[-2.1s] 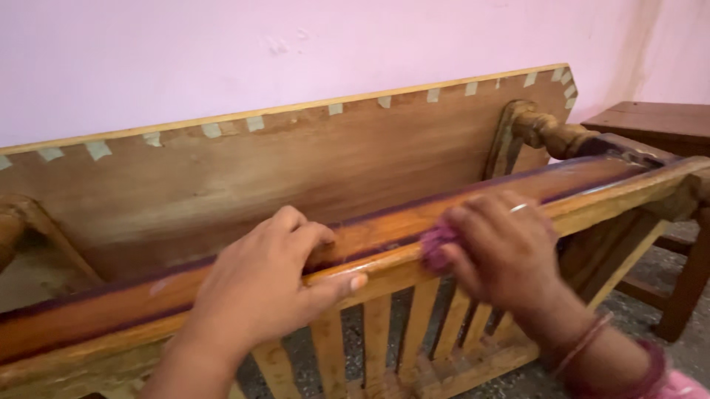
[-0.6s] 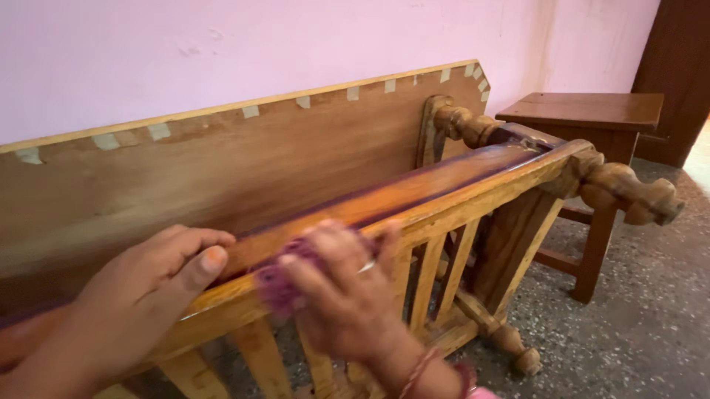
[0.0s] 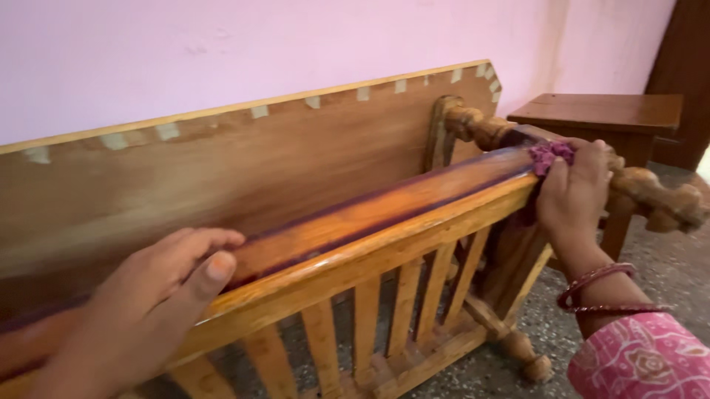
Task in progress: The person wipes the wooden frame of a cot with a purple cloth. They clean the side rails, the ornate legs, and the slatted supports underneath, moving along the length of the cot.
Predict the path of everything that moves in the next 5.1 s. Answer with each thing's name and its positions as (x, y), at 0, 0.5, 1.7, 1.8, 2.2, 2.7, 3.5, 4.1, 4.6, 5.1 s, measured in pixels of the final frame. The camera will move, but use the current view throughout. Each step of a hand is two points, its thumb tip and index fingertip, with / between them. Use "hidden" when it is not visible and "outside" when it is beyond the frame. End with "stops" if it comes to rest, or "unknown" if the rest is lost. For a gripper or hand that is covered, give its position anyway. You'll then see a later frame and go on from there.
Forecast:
purple patterned cloth: (550, 156) (356, 257) outside outside outside outside outside outside outside outside
left hand: (228, 260)/(230, 246) (124, 277)/(127, 272) outside outside unknown
right hand: (560, 161)/(566, 149) (323, 259)/(322, 232) outside outside outside/(7, 348) outside outside outside outside outside

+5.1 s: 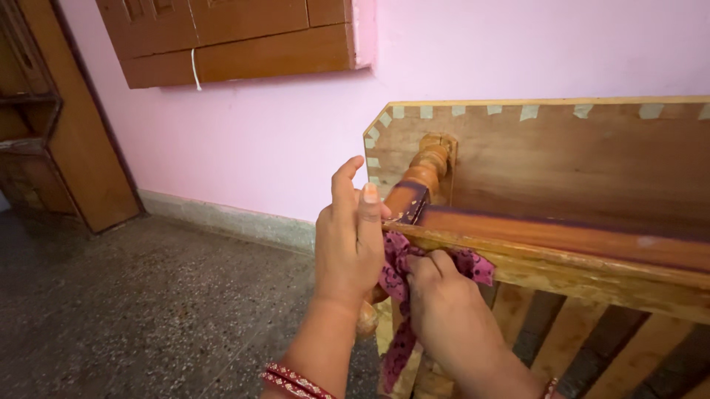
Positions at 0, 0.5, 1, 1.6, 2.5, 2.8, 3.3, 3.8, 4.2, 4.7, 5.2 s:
purple patterned cloth: (402, 275) (398, 267) (388, 290) (398, 289) (406, 295) (392, 324) (440, 317) (438, 308) (379, 283) (375, 288) (383, 289)
left hand: (369, 186)/(361, 161) (365, 186)/(352, 158) (364, 187)/(351, 155) (361, 188)/(347, 156) (353, 190)/(342, 158) (356, 191)/(344, 159) (391, 229)/(378, 194) (373, 246)/(390, 240) (335, 212)/(351, 206) (338, 227)/(293, 187) (394, 300)/(355, 241)
right hand: (419, 287)/(412, 268) (414, 255)/(409, 225) (403, 293)/(389, 251) (416, 266)/(399, 242) (428, 279)/(418, 251) (386, 270)/(366, 246) (440, 262)/(435, 255) (453, 234)/(434, 247) (421, 302)/(407, 285) (397, 231)/(391, 225) (415, 222)/(419, 205)

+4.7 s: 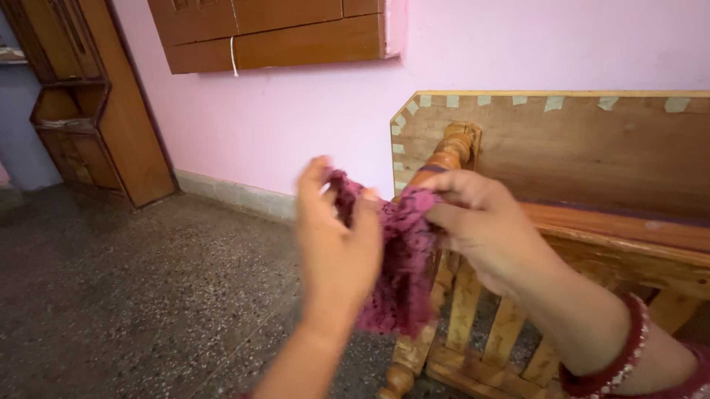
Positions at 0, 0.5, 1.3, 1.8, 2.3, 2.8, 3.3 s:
purple patterned cloth: (399, 255) (406, 261) (368, 281) (391, 307) (399, 293) (372, 277) (363, 245)
left hand: (370, 198)/(332, 163) (415, 272)/(383, 218) (411, 249)/(388, 249) (396, 268)/(369, 220) (405, 248)/(361, 179) (394, 210)/(375, 233) (380, 262)/(362, 220)
right hand: (422, 206)/(416, 202) (438, 202)/(444, 188) (427, 213)/(442, 203) (429, 212)/(443, 203) (429, 216)/(444, 204) stops

